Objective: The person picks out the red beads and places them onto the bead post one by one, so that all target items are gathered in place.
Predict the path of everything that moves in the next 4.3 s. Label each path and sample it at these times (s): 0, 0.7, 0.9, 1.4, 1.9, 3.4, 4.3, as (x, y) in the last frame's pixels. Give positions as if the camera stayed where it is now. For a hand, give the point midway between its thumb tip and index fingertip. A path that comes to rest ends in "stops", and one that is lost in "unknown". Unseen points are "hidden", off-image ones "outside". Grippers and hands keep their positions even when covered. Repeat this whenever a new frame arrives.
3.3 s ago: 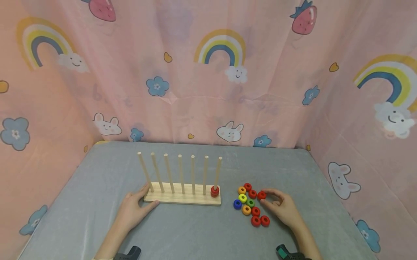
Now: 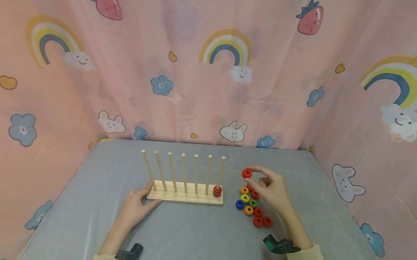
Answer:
red wooden bead: (247, 173) (243, 171) (241, 170) (237, 168) (236, 164) (224, 155) (223, 160)
right hand: (251, 174) (248, 171) (246, 170) (242, 168) (240, 166) (229, 156) (227, 161)

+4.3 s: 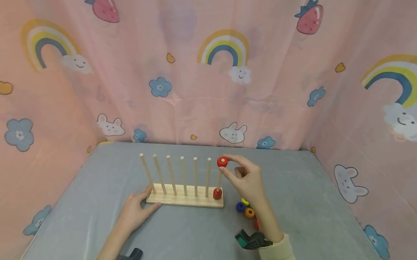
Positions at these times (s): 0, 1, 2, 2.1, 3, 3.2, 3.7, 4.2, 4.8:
red wooden bead: (222, 162) (223, 162) (218, 189) stops
right hand: (227, 163) (226, 164) (229, 163) (229, 163) (246, 174) (251, 178) (263, 185) (266, 188) (263, 193)

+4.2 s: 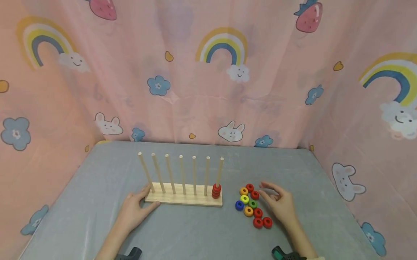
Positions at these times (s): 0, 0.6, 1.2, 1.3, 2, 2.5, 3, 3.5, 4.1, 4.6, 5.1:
red wooden bead: (255, 195) (255, 195) (255, 195) (255, 194) (255, 194) (258, 191) (257, 192) (257, 190) (255, 189) (253, 186) (251, 178)
right hand: (265, 186) (261, 191) (260, 194) (260, 195) (260, 195) (262, 192) (261, 192) (261, 190) (258, 189) (256, 185) (255, 179)

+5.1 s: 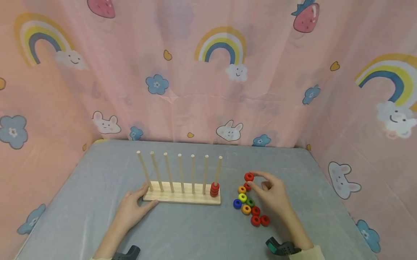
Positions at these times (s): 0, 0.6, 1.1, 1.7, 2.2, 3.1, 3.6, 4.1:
red wooden bead: (249, 177) (245, 174) (242, 170) (239, 167) (235, 166) (232, 157) (231, 155) (228, 156)
right hand: (253, 178) (250, 175) (247, 171) (243, 168) (239, 166) (236, 158) (235, 156) (233, 157)

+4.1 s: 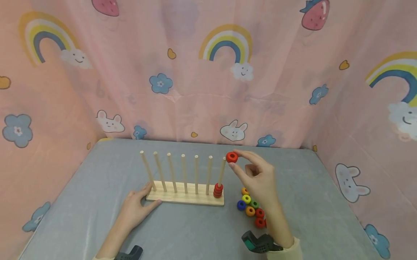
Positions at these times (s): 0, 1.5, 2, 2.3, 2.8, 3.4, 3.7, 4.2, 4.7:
red wooden bead: (232, 157) (224, 158) (224, 159) (223, 159) (224, 159) (224, 159) (224, 159) (219, 184) (219, 184)
right hand: (237, 158) (229, 158) (228, 160) stops

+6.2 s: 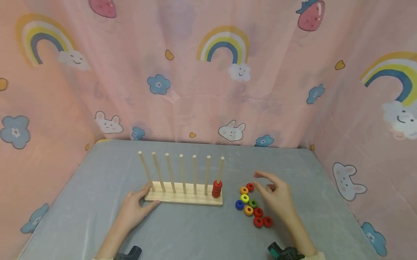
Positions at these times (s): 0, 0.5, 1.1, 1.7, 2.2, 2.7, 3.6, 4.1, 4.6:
red wooden bead: (250, 187) (250, 187) (250, 187) (250, 187) (250, 187) (251, 187) (253, 185) (255, 181) (258, 177)
right hand: (259, 176) (261, 177) (261, 181) (256, 186) (255, 187) (255, 187) (258, 184) (260, 180) (262, 177)

